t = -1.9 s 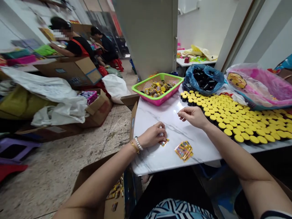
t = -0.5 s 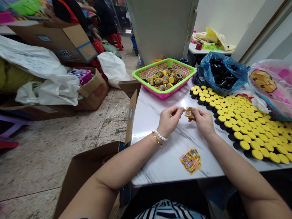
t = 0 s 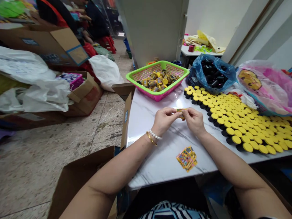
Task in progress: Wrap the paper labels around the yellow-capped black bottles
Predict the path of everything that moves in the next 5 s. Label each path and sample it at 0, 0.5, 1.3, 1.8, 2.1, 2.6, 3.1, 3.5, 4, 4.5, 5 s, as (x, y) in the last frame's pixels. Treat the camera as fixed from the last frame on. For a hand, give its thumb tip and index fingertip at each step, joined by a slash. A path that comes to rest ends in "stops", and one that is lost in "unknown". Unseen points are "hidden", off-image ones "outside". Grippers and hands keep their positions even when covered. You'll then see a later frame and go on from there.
yellow printed label: (181, 113) (182, 116) (178, 110) (178, 111) (180, 113) (180, 112) (178, 115) (177, 114) (176, 113) (175, 120) (175, 122)
yellow-capped black bottle: hidden hidden (186, 110) (187, 111) (185, 112) (184, 112) (180, 115) (180, 115) (178, 113) (177, 120) (176, 122)
left hand: (183, 113)/(180, 113) (181, 114)/(181, 114) (176, 109)/(176, 110) (176, 108)/(176, 109) (179, 109)/(178, 110) (179, 110)/(175, 112) (184, 117)/(182, 114) (183, 115)/(181, 113) (183, 119)/(180, 112) (179, 112)/(179, 119) (177, 111)/(177, 120)
right hand: (182, 110)/(180, 115) (209, 116)/(216, 113) (190, 109)/(189, 109) (187, 112)/(192, 109) (186, 113)/(190, 110) (185, 115)/(189, 110) (182, 120)/(182, 112) (181, 119)/(183, 113) (180, 118)/(182, 115) (181, 120)/(182, 117) (179, 122)/(180, 117)

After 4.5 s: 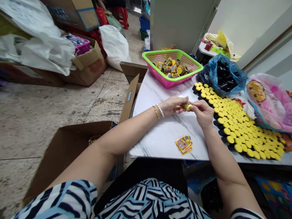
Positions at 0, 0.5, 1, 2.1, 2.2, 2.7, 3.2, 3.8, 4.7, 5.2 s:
yellow printed label: (186, 106) (185, 108) (185, 108) (187, 104) (186, 103) (189, 104) (185, 103) (184, 104) (183, 58) hidden
yellow-capped black bottle: (188, 106) (186, 108) (187, 109) (188, 104) (188, 103) (191, 105) (187, 105) (186, 105) (184, 59) hidden
left hand: (192, 99)/(189, 106) (191, 97)/(187, 106) (192, 99)/(188, 109) (192, 101)/(188, 103) (192, 100)/(187, 103) (194, 100)/(189, 106) (189, 95)/(187, 106) (189, 95)/(185, 104) (182, 93)/(179, 100) (187, 103)/(184, 105)
right hand: (191, 107)/(192, 105) (189, 108)/(190, 104) (189, 110)/(190, 106) (188, 108)/(190, 102) (188, 108)/(190, 102) (194, 105)/(194, 102) (189, 110)/(190, 103) (187, 106)/(189, 103) (196, 61)/(196, 61) (209, 104)/(208, 104)

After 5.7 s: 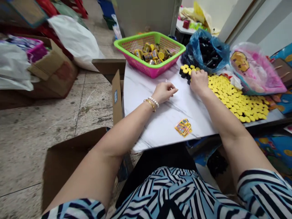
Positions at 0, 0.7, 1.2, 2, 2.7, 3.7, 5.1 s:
yellow printed label: hidden (186, 125) (186, 102) (177, 98) (178, 93) (175, 92) (171, 90)
yellow-capped black bottle: hidden (192, 93) (192, 95) (192, 95) (192, 95) (192, 95) (180, 88)
left hand: (178, 91)/(176, 93) (184, 127)/(187, 127) (186, 105)/(184, 103) (177, 95)/(171, 93) (174, 83)/(172, 92) (174, 91)/(171, 92) (167, 86)/(168, 88)
right hand: (193, 79)/(191, 77) (191, 96)/(191, 90) (196, 92)/(192, 96) (180, 92)/(179, 90) (180, 88)/(178, 97) (175, 95)/(179, 100) (188, 86)/(184, 83)

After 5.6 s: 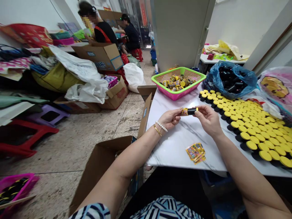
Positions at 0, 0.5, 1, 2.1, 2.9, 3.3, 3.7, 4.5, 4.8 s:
yellow printed label: (184, 112) (184, 112) (185, 113) (184, 111) (185, 113) (190, 110) (183, 113) (185, 114) (186, 115)
left hand: (183, 109)/(183, 110) (182, 108)/(182, 110) (184, 109)/(184, 111) (182, 110)/(183, 109) (185, 110)/(184, 112) (184, 107)/(184, 107) (188, 114)/(185, 113) (189, 117)/(189, 113) (191, 117)/(191, 114)
right hand: (196, 112)/(196, 108) (193, 114)/(196, 111) (192, 118)/(194, 112) (196, 111)/(196, 109) (191, 117)/(194, 113) (196, 114)/(199, 110) (192, 118)/(192, 112) (192, 118)/(192, 113) (190, 119)/(192, 114)

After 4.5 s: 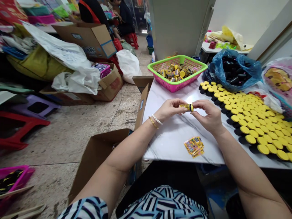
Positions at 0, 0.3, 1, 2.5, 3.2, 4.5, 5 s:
left hand: (189, 110)/(189, 106) (192, 110)/(191, 107) (191, 103)/(186, 105) (188, 104)/(187, 113) (187, 103)/(188, 114) (183, 112)/(180, 113) (188, 119)/(185, 118)
right hand: (192, 112)/(193, 106) (190, 113)/(192, 107) (192, 112)/(194, 105) (190, 116)/(191, 111) (189, 113)/(189, 107) (187, 50)/(186, 52) (193, 144)/(191, 141)

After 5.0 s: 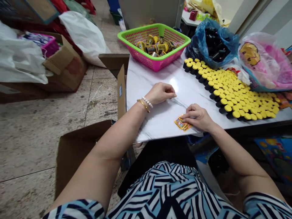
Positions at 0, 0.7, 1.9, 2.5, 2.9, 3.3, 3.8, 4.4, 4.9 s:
yellow printed label: (182, 121) (170, 79) (175, 81) (172, 81) (171, 79) (173, 81) (171, 83) (170, 81) (167, 79)
yellow-capped black bottle: hidden hidden hidden hidden hidden hidden hidden (203, 80) (176, 80)
left hand: (177, 97)/(174, 97) (173, 79)/(169, 84) (168, 74)/(167, 78) (172, 81)/(169, 81) (170, 79)/(167, 80) (171, 79)/(168, 83) (172, 77)/(168, 82) (171, 78)/(169, 80) (166, 75)/(164, 77)
right hand: (183, 120)/(181, 118) (179, 68)/(178, 73) (177, 77)/(176, 88) (171, 82)/(173, 89) (173, 83)/(172, 84) (172, 85)/(173, 86) (189, 76)/(192, 76) (200, 76)/(204, 73) (178, 78)/(179, 77)

